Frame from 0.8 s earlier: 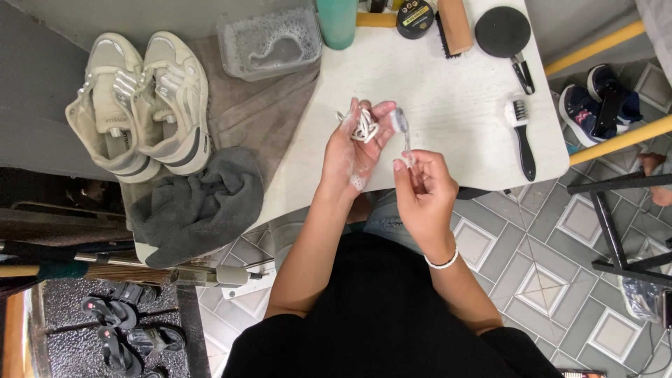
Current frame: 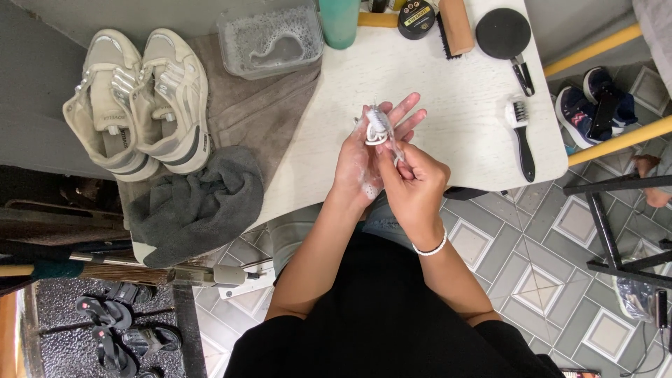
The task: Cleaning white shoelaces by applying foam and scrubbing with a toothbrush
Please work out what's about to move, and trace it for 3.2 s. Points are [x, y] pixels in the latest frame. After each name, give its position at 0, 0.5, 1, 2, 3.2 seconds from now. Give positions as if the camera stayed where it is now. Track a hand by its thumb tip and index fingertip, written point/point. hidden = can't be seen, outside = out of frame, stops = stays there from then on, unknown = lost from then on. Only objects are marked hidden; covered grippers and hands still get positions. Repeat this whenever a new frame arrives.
bundle of white shoelaces: [374, 132] [382, 136] [380, 145] [365, 141] [365, 140]
clear-handled toothbrush: [392, 142] [420, 137] [426, 128] [432, 128] [404, 144]
left hand: [368, 106]/[389, 109] [410, 149]/[392, 105] [402, 143]/[407, 131] [386, 128]/[393, 120] [381, 120]/[389, 126]
right hand: [385, 146]/[382, 158] [409, 144]/[407, 142] [414, 145]/[409, 143] [441, 150]/[433, 127] [408, 166]/[404, 169]

